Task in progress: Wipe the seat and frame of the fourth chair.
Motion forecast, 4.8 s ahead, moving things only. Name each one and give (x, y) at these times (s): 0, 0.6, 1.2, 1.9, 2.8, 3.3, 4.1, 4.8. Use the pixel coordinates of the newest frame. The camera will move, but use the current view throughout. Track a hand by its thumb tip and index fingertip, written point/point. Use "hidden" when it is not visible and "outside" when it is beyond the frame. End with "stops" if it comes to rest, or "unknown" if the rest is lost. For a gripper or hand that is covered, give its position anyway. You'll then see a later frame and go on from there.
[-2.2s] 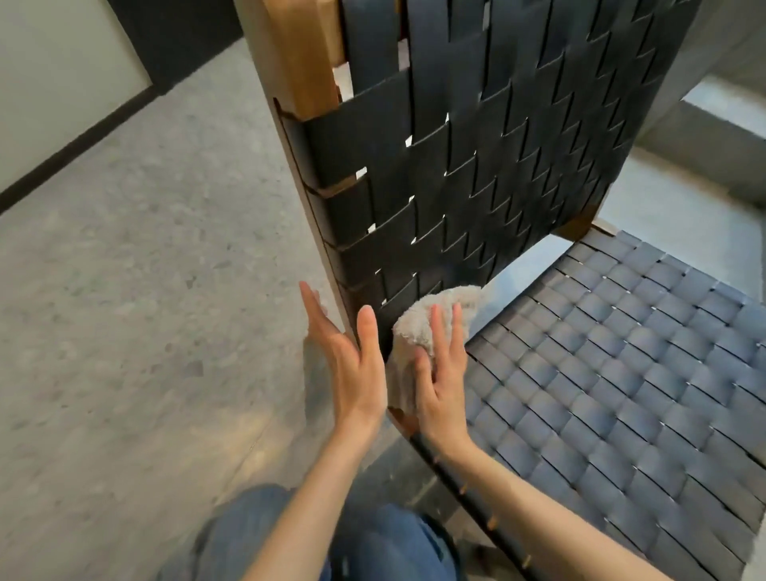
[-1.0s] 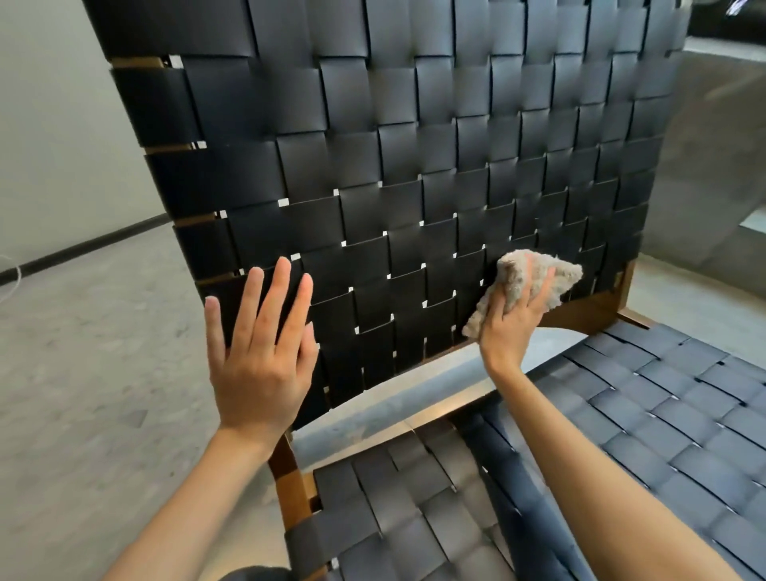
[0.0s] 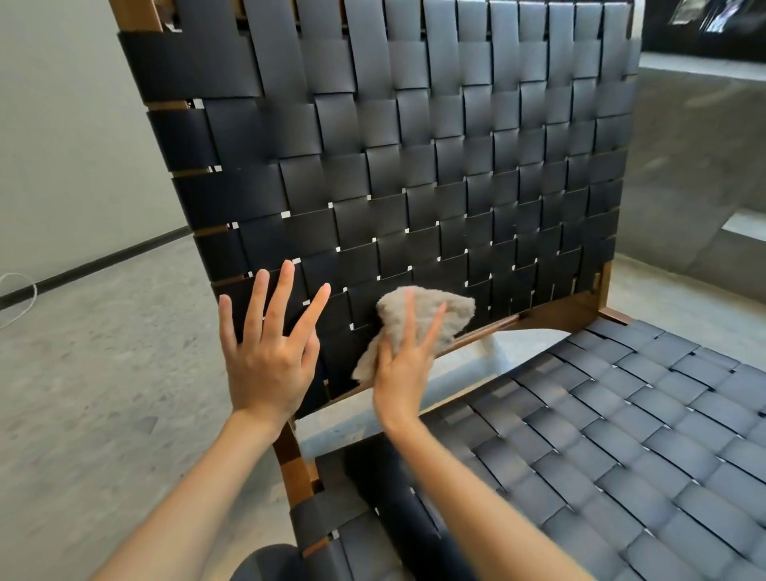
beige textured cleaning cloth: (414, 323) (511, 296) (557, 275) (353, 318) (314, 340) (284, 416) (146, 306) (167, 199)
left hand: (308, 316)/(315, 278) (410, 313)/(434, 267) (440, 323)/(461, 258) (271, 359)/(300, 300) (228, 338)/(265, 313) (237, 349)/(257, 312) (118, 246)/(122, 234) (140, 137)/(150, 126)
right hand: (378, 327)/(409, 287) (494, 287)/(527, 264) (547, 263)/(579, 256) (310, 341)/(335, 286) (282, 348)/(321, 305) (282, 398)/(283, 374) (172, 308)/(204, 294) (155, 169)/(178, 144)

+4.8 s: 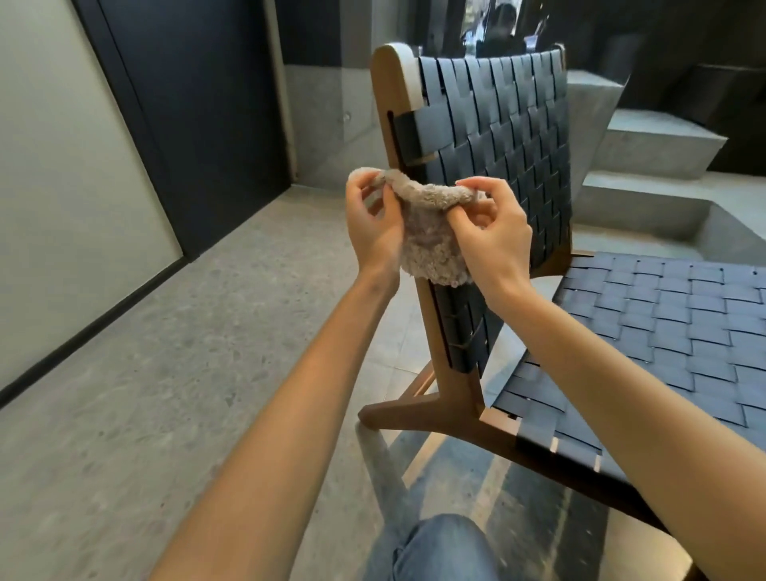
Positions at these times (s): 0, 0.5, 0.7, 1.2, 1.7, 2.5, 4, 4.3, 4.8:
beige textured cleaning cloth: (432, 225) (419, 143) (418, 158) (450, 324) (466, 408) (483, 415) outside outside outside
left hand: (395, 184)/(382, 175) (395, 105)/(366, 89) (395, 126)/(370, 107) (430, 315)/(418, 298) (444, 394)/(440, 388) (471, 422)/(453, 418) outside outside (715, 571)/(687, 539)
right hand: (447, 203)/(459, 182) (429, 131)/(453, 112) (432, 156)/(448, 145) (454, 311)/(465, 297) (478, 405)/(481, 396) (488, 417)/(480, 389) outside outside outside

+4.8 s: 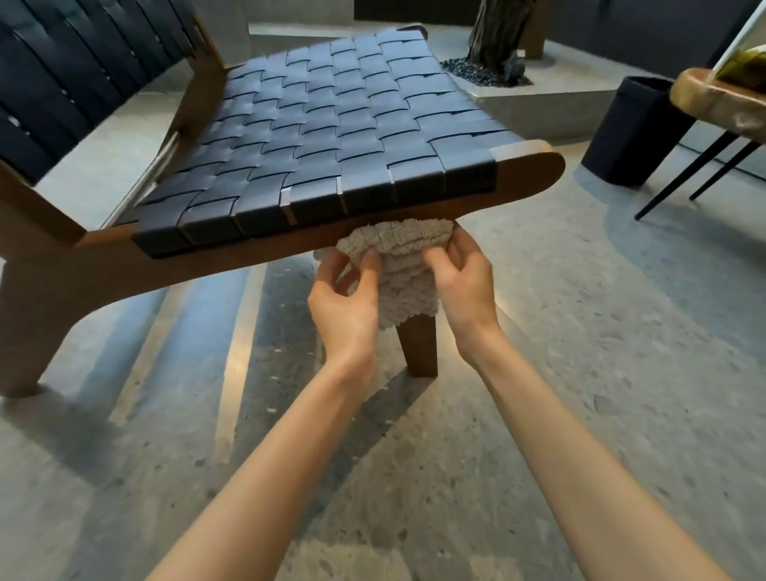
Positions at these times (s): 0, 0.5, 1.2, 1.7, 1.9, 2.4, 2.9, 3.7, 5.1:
beige textured cleaning cloth: (399, 266) (407, 302) (417, 345) (409, 269) (374, 293) (75, 339) (39, 291) (12, 370) (120, 357)
left hand: (374, 249)/(356, 243) (399, 297)/(395, 293) (408, 343)/(403, 336) (390, 261)/(371, 252) (357, 292)/(332, 279) (33, 325)/outside outside outside/(7, 346) (101, 348)/(101, 337)
right hand: (421, 243)/(427, 217) (419, 296)/(427, 258) (426, 339)/(422, 313) (422, 249)/(435, 233) (386, 283)/(409, 264) (89, 325)/(155, 320) (67, 295)/(114, 288) (11, 377)/(21, 358) (132, 349)/(136, 349)

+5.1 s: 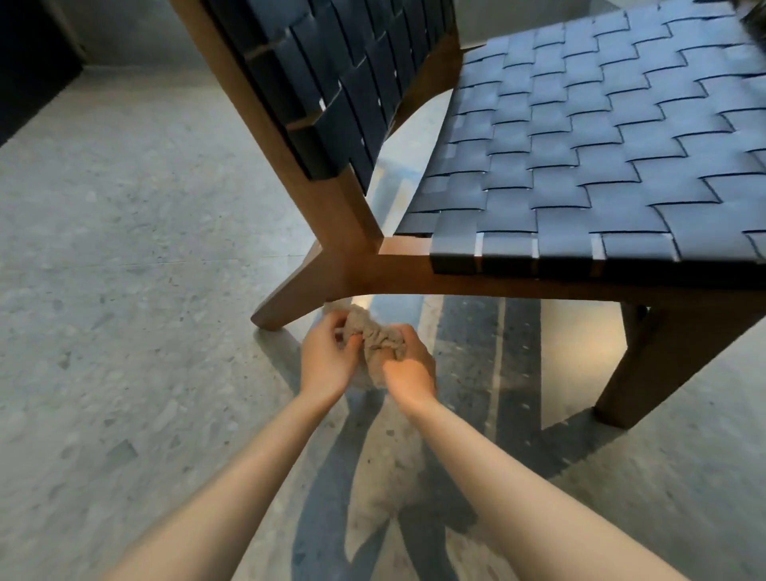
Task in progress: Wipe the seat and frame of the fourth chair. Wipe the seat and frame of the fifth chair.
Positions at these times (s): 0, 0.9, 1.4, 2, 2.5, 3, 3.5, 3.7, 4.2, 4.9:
beige textured cleaning cloth: (370, 338) hidden hidden hidden hidden outside outside outside outside outside

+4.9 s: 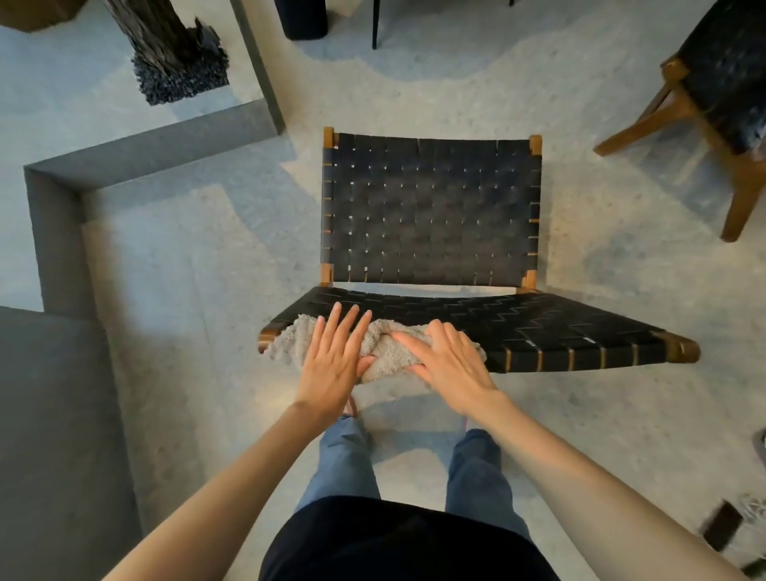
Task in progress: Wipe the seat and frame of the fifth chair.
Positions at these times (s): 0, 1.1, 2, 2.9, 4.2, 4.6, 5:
beige textured cleaning cloth: (377, 345) (630, 356) (637, 349) (301, 345) (427, 510) (457, 494) (426, 396)
left hand: (372, 350)/(364, 312) (627, 375)/(615, 327) (572, 358)/(596, 321) (253, 350)/(239, 323) (419, 487)/(396, 463) (446, 465)/(448, 456) (422, 403)/(420, 375)
right hand: (411, 369)/(397, 329) (644, 353)/(645, 332) (670, 340)/(658, 322) (299, 355)/(283, 314) (439, 493)/(444, 469) (473, 466)/(483, 460) (438, 382)/(440, 380)

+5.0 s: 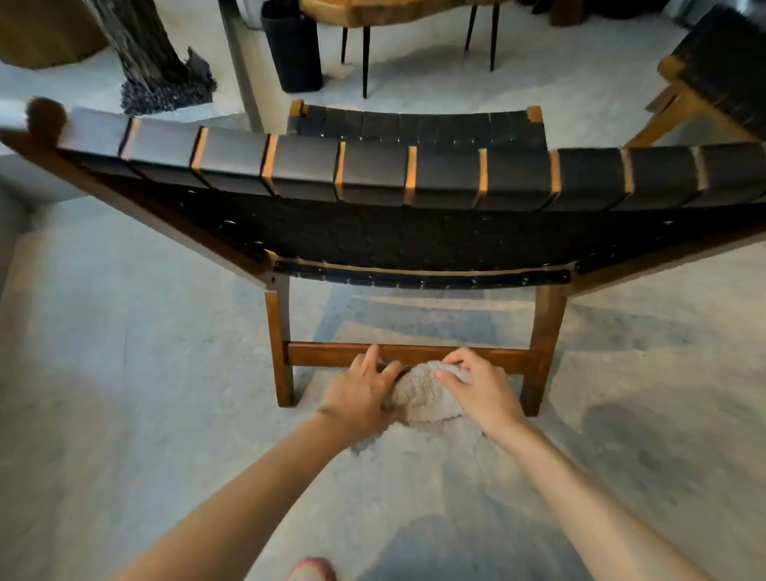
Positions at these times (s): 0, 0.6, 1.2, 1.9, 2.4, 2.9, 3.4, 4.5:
beige textured cleaning cloth: (415, 398) (410, 374) (399, 359) (400, 344) (396, 346) (395, 362) (379, 358) (388, 355)
left hand: (408, 408)/(404, 360) (397, 354)/(397, 352) (381, 346)/(382, 321) (362, 316)/(369, 307) (364, 316)/(370, 312) (381, 352)/(375, 343) (371, 369)/(364, 338) (373, 367)/(371, 347)
right hand: (436, 369)/(439, 366) (430, 361)/(427, 358) (438, 338)/(431, 325) (452, 313)/(435, 301) (435, 312)/(425, 303) (412, 382)/(419, 377) (386, 377)/(391, 335) (404, 379)/(401, 338)

